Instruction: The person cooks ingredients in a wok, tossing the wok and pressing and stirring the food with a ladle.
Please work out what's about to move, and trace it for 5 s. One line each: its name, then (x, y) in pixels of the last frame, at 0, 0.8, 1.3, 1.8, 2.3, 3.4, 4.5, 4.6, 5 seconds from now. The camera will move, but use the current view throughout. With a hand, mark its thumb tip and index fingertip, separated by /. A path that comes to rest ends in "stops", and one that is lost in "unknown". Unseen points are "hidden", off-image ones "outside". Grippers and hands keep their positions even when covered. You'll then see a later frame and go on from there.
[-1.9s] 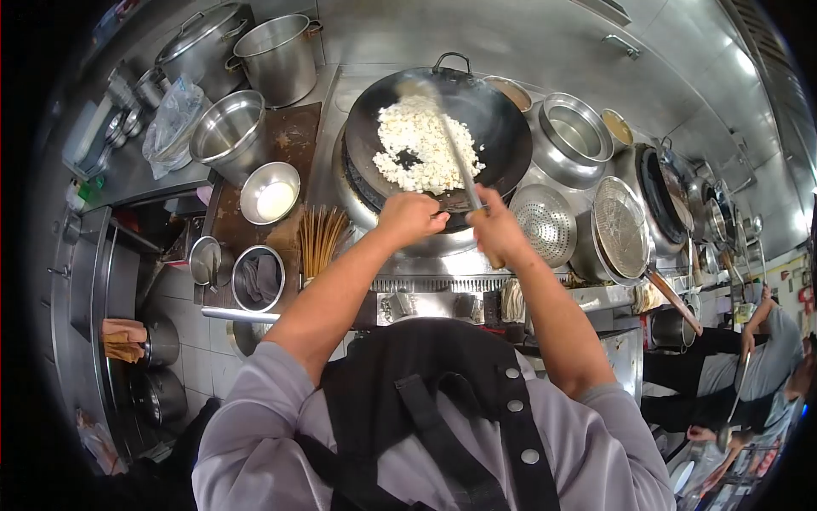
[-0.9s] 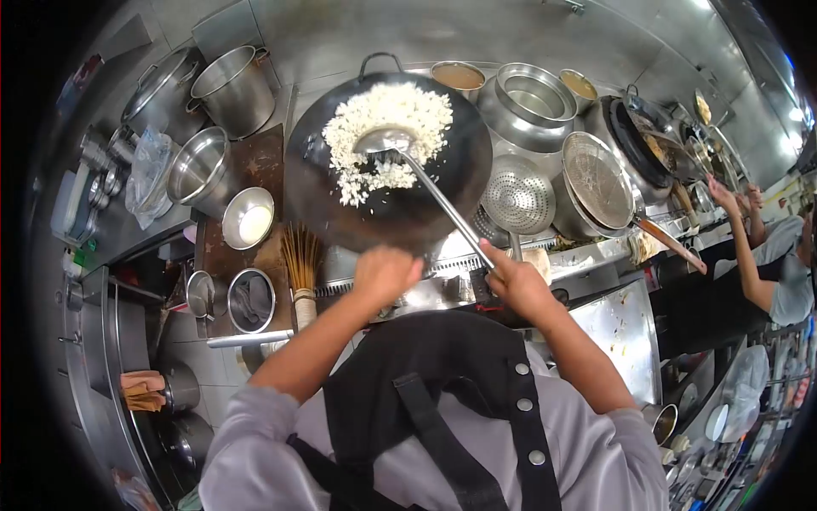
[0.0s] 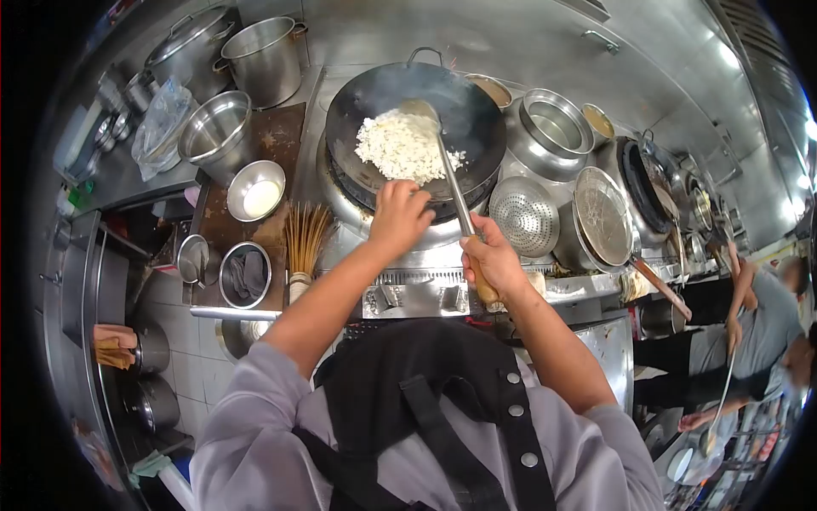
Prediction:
black wok: (416, 133) (424, 141) (424, 141) (424, 141) (423, 143) (421, 154) (417, 138) stops
steel ladle with wooden handle: (454, 189) (445, 165) (459, 189) (452, 183) (451, 217) (484, 244) (450, 185) (477, 183) (500, 180)
left hand: (432, 215)/(425, 205) (476, 346)/(481, 319) (478, 349)/(482, 330) (423, 211)/(418, 197) (426, 209)/(407, 215) (439, 227)/(415, 231) (436, 204)/(416, 208) stops
right hand: (464, 240)/(470, 217) (459, 190)/(454, 181) (503, 220)/(486, 210) (471, 231)/(468, 214) (507, 289)/(500, 253) (542, 332)/(539, 293) (468, 238)/(468, 216) (495, 248)/(495, 222) (522, 223)/(514, 209)

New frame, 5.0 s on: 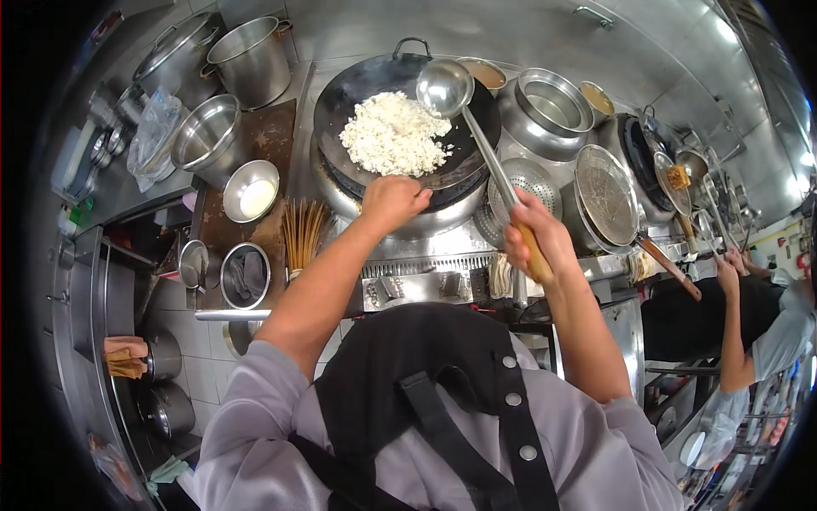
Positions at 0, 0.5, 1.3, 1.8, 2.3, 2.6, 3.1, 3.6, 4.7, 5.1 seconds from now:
black wok: (407, 124) (406, 121) (404, 123) (406, 126) (409, 127) (409, 128) (405, 127) (407, 128) (409, 169) (411, 161)
steel ladle with wooden handle: (492, 162) (496, 170) (440, 153) (464, 173) (469, 194) (463, 214) (435, 193) (430, 200) (462, 203) (468, 185)
left hand: (429, 192)/(410, 197) (429, 192)/(410, 196) (431, 192)/(410, 197) (423, 194)/(404, 199) (422, 196)/(406, 198) (420, 197)/(406, 199) (418, 195)/(401, 199) (420, 193)/(401, 198) (426, 272)/(403, 279) (425, 258)/(405, 262)
right hand: (517, 206)/(509, 192) (509, 210)/(505, 196) (461, 194)/(457, 183) (490, 222)/(480, 203) (499, 229)/(491, 216) (505, 251)/(491, 239) (474, 236)/(461, 224) (476, 234)/(465, 221) (509, 289)/(506, 250) (508, 281)/(508, 243)

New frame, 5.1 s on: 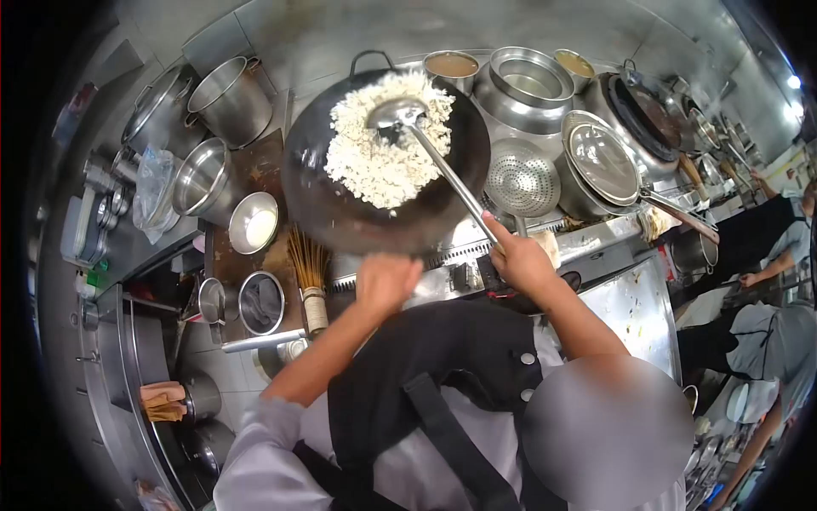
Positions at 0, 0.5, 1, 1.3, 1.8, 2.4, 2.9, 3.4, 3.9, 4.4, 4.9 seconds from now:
black wok: (387, 162) (384, 171) (379, 162) (373, 132) (374, 129) stops
steel ladle with wooden handle: (447, 174) (446, 192) (465, 169) (463, 153) (420, 176) (395, 156) (405, 155) (454, 146) (444, 180) (413, 175) (436, 165)
left hand: (419, 253)/(402, 260) (417, 275)/(398, 285) (414, 255)/(393, 264) (411, 190)/(394, 200) stops
right hand: (506, 260)/(499, 222) (512, 276)/(506, 239) (517, 274)/(514, 237) (468, 221)/(478, 192) (453, 210)/(447, 195) (431, 191)/(420, 182) (434, 177)/(429, 172) (483, 184)/(476, 169) (491, 207)/(476, 198) (448, 212)/(442, 201) (481, 214)/(470, 198)

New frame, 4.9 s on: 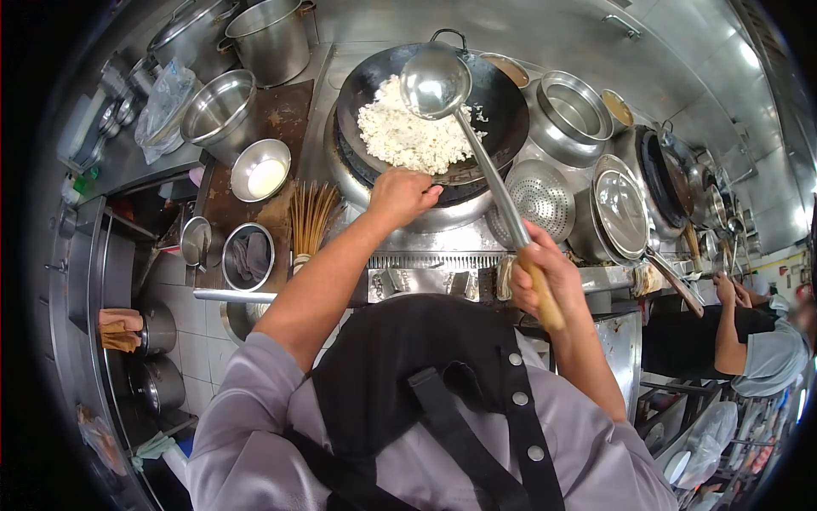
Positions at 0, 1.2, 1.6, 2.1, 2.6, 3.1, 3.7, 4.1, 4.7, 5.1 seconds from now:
black wok: (433, 115) (435, 115) (434, 114) (433, 112) (432, 111) (430, 127) (434, 122) (430, 131) (428, 144) (425, 120)
steel ladle with wooden handle: (490, 175) (508, 176) (480, 147) (464, 134) (499, 133) (490, 235) (490, 218) (476, 235) (489, 198) (478, 232)
left hand: (441, 187)/(419, 190) (443, 188)/(420, 191) (441, 189)/(422, 191) (442, 187)/(420, 190) (440, 187)/(417, 190) (448, 196)/(427, 200) (445, 220)/(422, 224) (442, 224)/(420, 226) (438, 253)/(416, 253) (443, 194)/(421, 197)
right hand: (522, 239)/(512, 218) (532, 215)/(527, 198) (501, 179)/(495, 169) (479, 167)/(474, 153) (497, 182)/(507, 157) (550, 327)/(541, 279) (528, 308)/(529, 264) (527, 321)/(527, 279) (527, 295)/(532, 258) (490, 324)/(501, 295)

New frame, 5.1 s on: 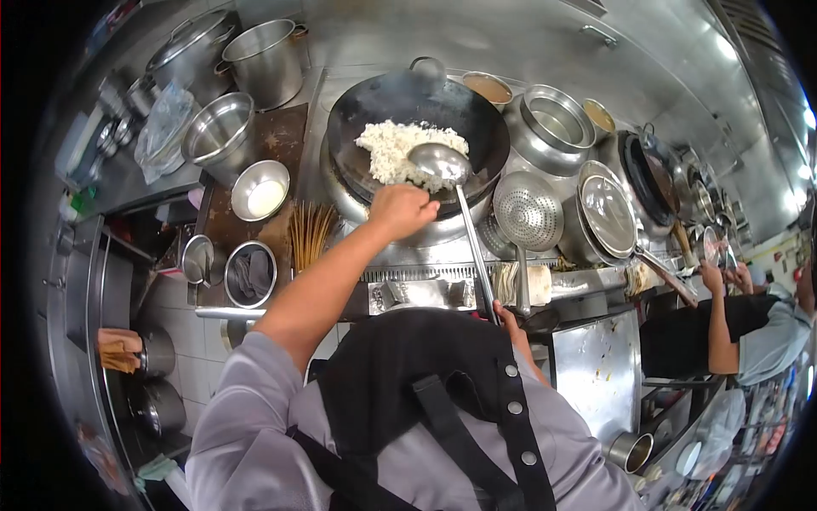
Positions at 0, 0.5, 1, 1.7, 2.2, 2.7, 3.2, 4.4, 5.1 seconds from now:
steel ladle with wooden handle: (471, 240) (550, 161) (466, 169) (454, 178) (451, 171) (449, 196) (474, 208) (449, 198) (460, 171)
left hand: (437, 205)/(417, 209) (432, 199)/(414, 203) (429, 198)/(412, 201) (431, 199)/(413, 202) (431, 200)/(413, 202) (429, 199)/(412, 202) (442, 248)/(420, 252) (436, 199)/(417, 203) (432, 199)/(414, 201)
right hand: (488, 327)/(497, 299) (557, 215)/(561, 189) (475, 242)/(481, 206) (461, 222)/(466, 200) (465, 212)/(469, 189) (500, 258)/(488, 224) (523, 302)/(519, 267) (458, 247)/(464, 222) (482, 238)/(480, 208)

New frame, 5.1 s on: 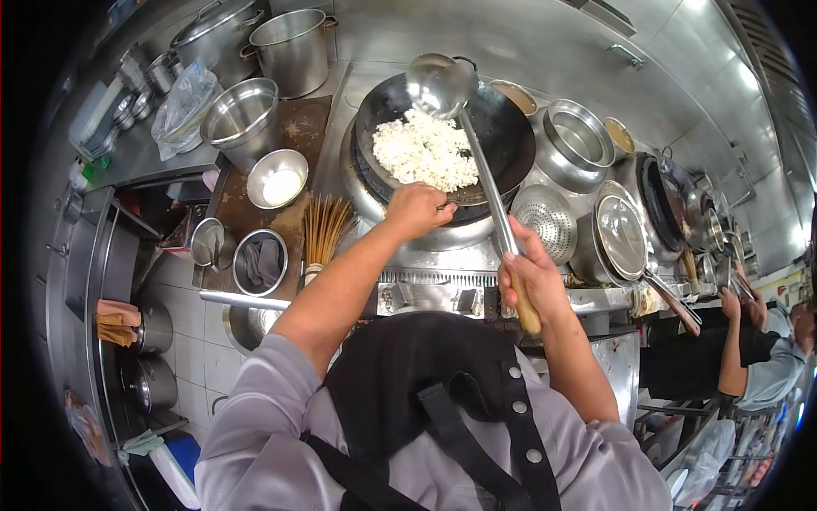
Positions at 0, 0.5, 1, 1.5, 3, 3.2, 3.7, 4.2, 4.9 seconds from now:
steel ladle with wooden handle: (486, 181) (487, 159) (462, 155) (475, 163) (476, 201) (478, 221) (480, 211) (516, 201) (533, 213)
right hand: (502, 250)/(502, 220) (501, 186)/(497, 173) (472, 187)/(472, 175) (487, 205)/(483, 189) (495, 253)/(491, 227) (510, 268)/(503, 244) (505, 260)/(500, 238) (536, 267)/(534, 239) (555, 252)/(552, 231)

